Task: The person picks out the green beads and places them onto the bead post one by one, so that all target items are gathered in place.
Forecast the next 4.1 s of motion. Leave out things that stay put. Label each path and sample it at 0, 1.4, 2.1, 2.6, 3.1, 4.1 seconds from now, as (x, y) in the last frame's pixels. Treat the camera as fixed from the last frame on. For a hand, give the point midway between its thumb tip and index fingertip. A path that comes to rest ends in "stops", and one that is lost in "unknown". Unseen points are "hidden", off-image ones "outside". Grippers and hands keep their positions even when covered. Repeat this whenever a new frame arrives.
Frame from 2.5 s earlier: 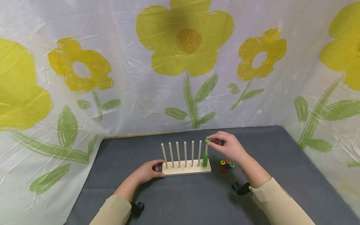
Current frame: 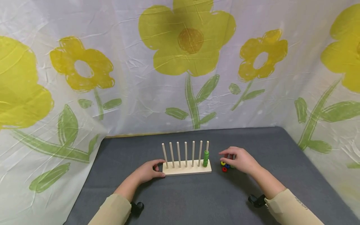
green bead: (232, 166) (232, 166) (234, 163) (233, 160) (231, 152) (219, 141)
right hand: (215, 157) (226, 166) (228, 164) (228, 160) (225, 154) (213, 142)

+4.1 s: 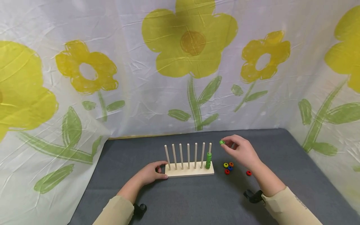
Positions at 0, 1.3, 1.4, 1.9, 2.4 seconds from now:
green bead: (222, 142) (211, 143) (210, 144) (209, 147) (209, 152)
right hand: (216, 144) (205, 144) (205, 145) (205, 148) (204, 153)

